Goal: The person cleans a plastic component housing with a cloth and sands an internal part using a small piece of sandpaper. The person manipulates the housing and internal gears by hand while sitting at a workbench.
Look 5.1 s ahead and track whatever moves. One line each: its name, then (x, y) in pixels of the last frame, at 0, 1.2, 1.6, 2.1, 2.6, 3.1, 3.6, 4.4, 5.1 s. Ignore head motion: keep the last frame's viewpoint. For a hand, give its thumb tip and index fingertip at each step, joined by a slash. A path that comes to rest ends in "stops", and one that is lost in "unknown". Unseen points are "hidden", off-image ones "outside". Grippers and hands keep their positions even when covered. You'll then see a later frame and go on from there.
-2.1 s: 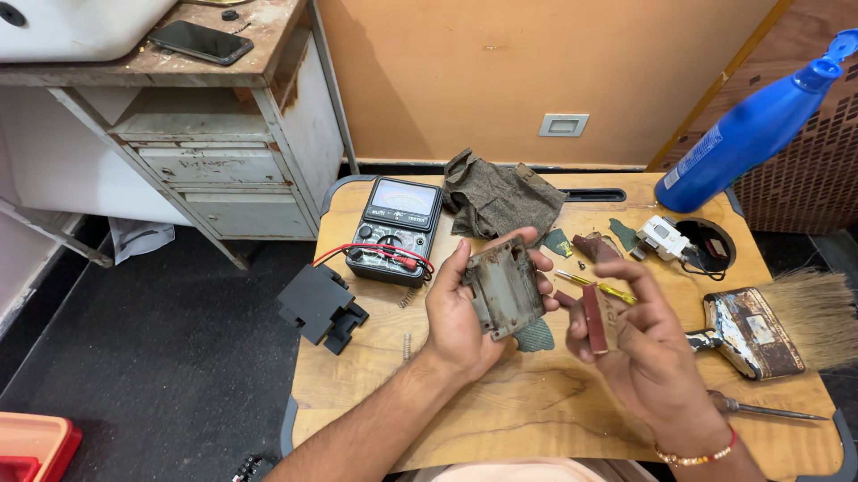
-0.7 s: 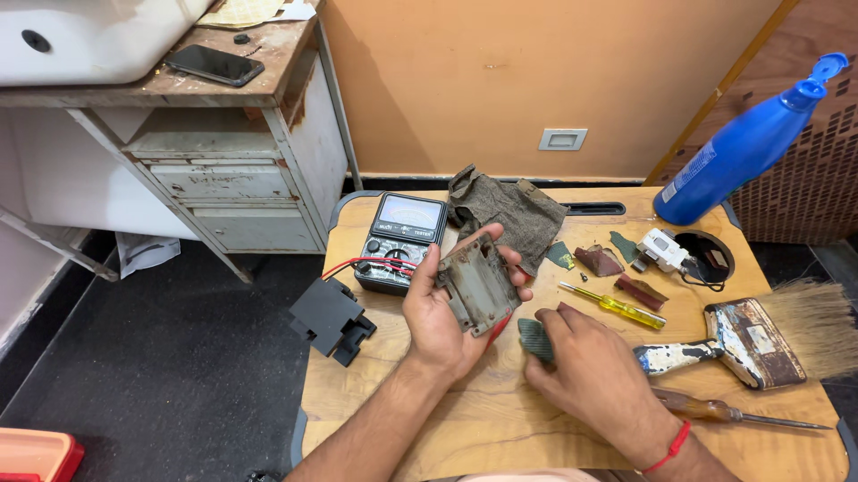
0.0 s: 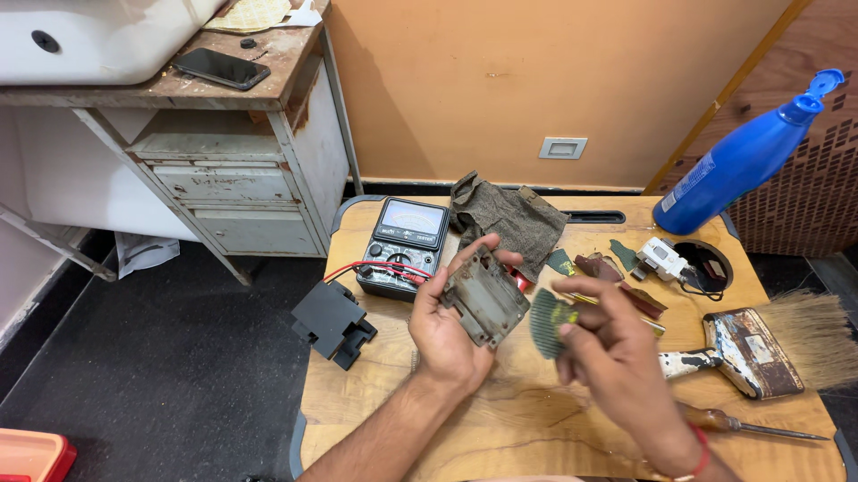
gray component housing plate: (485, 296) (476, 299) (484, 299) (483, 300) (493, 309) (491, 304) (490, 308) stops
green sandpaper piece: (550, 321) (504, 322) (498, 337) (510, 331) (536, 311) (504, 344) (532, 321) stops
left hand: (439, 269)/(490, 239) (439, 281)/(484, 255) (442, 280)/(487, 255) (443, 281)/(492, 255) (450, 287)/(500, 262) (445, 282)/(494, 257) (447, 282)/(499, 258) (450, 284)/(494, 260) (462, 282)/(493, 268)
right hand: (563, 330)/(556, 289) (518, 302)/(525, 294) (514, 317)/(519, 307) (524, 311)/(532, 304) (557, 292)/(558, 283) (523, 327)/(530, 320) (553, 300)/(561, 301) (555, 294)/(559, 290) (558, 300)/(562, 293)

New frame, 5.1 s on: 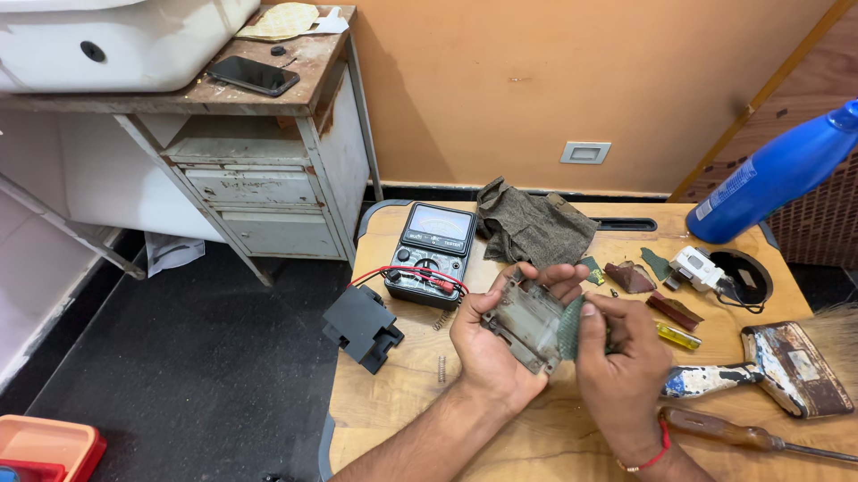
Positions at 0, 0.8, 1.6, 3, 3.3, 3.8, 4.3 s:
green sandpaper piece: (570, 329) (567, 334) (555, 356) (558, 357) (551, 367) (566, 339) (546, 363)
left hand: (494, 291)/(527, 277) (491, 290)/(527, 273) (500, 279)/(539, 264) (499, 287)/(537, 276) (498, 289)/(537, 277) (493, 283)/(528, 271) (497, 283)/(538, 272)
right hand: (591, 310)/(595, 303) (589, 311)/(590, 302) (575, 333)/(576, 319) (577, 335)/(577, 319) (569, 344)/(570, 330) (585, 314)/(584, 302) (564, 338)/(562, 325)

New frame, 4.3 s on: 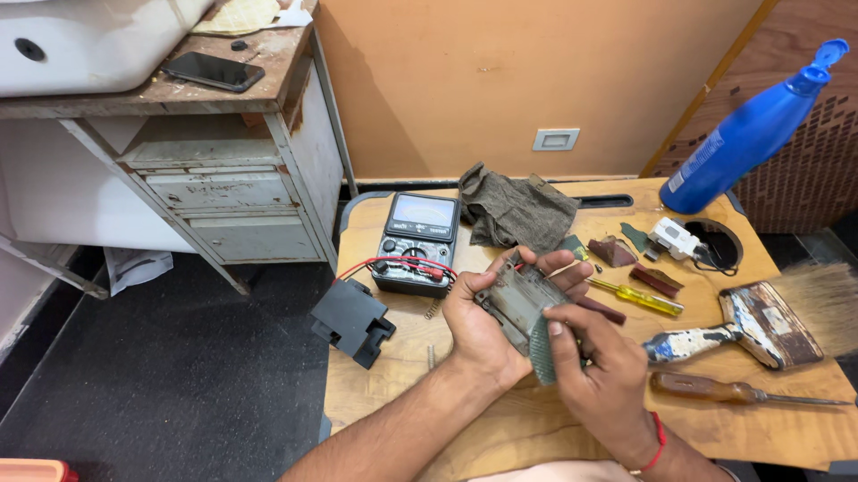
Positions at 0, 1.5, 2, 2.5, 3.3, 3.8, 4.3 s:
green sandpaper piece: (542, 349) (572, 322) (557, 343) (580, 323) (554, 345) (572, 319) (575, 335)
left hand: (489, 273)/(528, 259) (497, 272)/(532, 262) (498, 274)/(536, 261) (494, 274)/(532, 259) (496, 274)/(535, 261) (493, 274)/(533, 258) (504, 278)/(547, 264)
right hand: (557, 323)/(554, 311) (590, 295)/(591, 287) (573, 319)/(573, 302) (598, 300)/(597, 288) (570, 321)/(568, 308) (592, 293)/(591, 281) (591, 310)/(592, 297)

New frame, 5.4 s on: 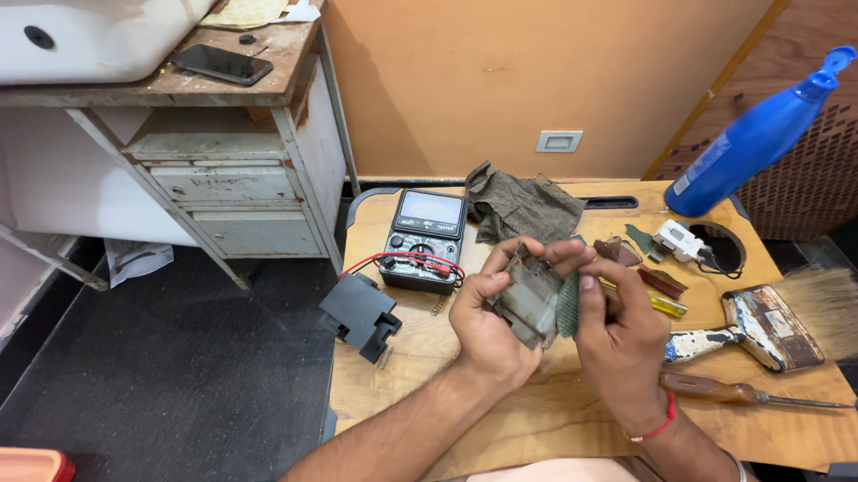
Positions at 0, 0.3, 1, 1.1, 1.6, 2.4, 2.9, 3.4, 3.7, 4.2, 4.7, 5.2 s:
green sandpaper piece: (567, 307) (563, 312) (563, 308) (545, 331) (565, 305) (544, 334) (567, 305) (539, 344) (542, 337) (566, 301) (567, 299) (546, 320)
right hand: (584, 287)/(585, 277) (584, 284)/(586, 274) (584, 283)/(586, 271) (565, 305)/(568, 292) (586, 277)/(584, 270) (567, 306)/(567, 293) (587, 278)/(589, 279) (558, 317)/(561, 311) (561, 309)/(562, 301) (589, 276)/(592, 277) (587, 276)/(591, 279) (565, 293)/(570, 293)

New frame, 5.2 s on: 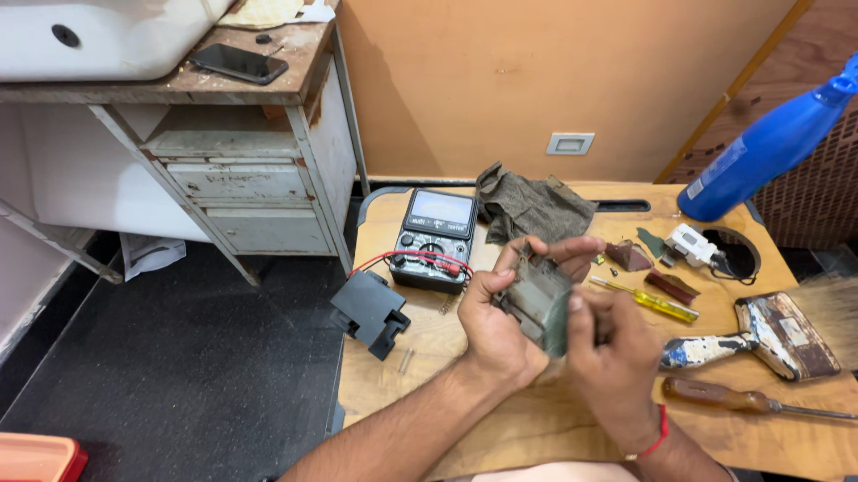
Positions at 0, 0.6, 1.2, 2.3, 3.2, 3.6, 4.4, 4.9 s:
green sandpaper piece: (556, 325) (548, 338) (545, 345) (560, 334) (545, 345) (547, 344) (569, 310) (547, 340)
left hand: (507, 273)/(536, 254) (503, 280)/(535, 261) (501, 282)/(540, 264) (512, 296)/(544, 266) (513, 292)/(542, 260) (517, 298)/(543, 265) (515, 293)/(542, 264) (511, 292)/(536, 266)
right hand: (576, 299)/(582, 299) (568, 316)/(569, 311) (568, 323)/(573, 319) (577, 308)/(584, 313) (567, 321)/(572, 313) (568, 324)/(575, 316) (588, 287)/(593, 290) (565, 316)/(567, 310)

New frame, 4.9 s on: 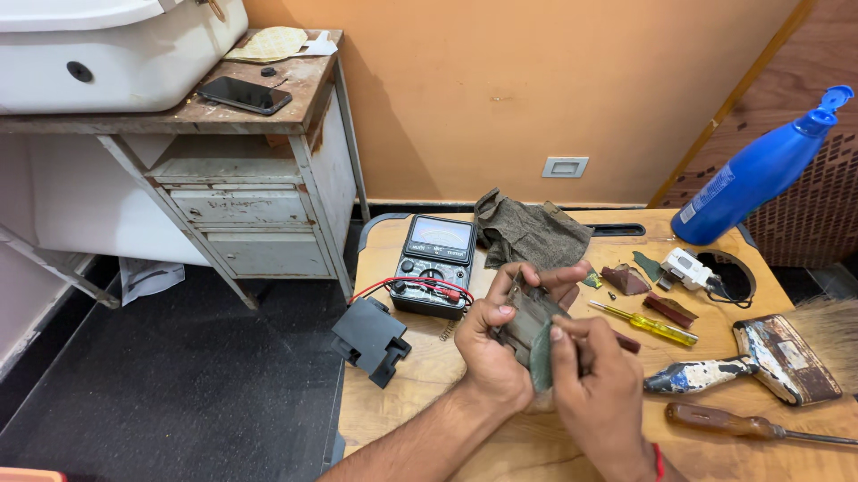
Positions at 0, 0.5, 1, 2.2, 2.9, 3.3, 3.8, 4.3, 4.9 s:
green sandpaper piece: (540, 359) (559, 328) (532, 370) (561, 337) (552, 349) (533, 373) (560, 330) (538, 365) (546, 350)
right hand: (558, 334)/(560, 328) (573, 305)/(576, 308) (551, 343)/(557, 340) (579, 310)/(584, 314) (571, 322)/(576, 327) (555, 343)/(561, 338) (578, 304)/(585, 307) (559, 338)/(568, 331) (566, 323)/(568, 317)

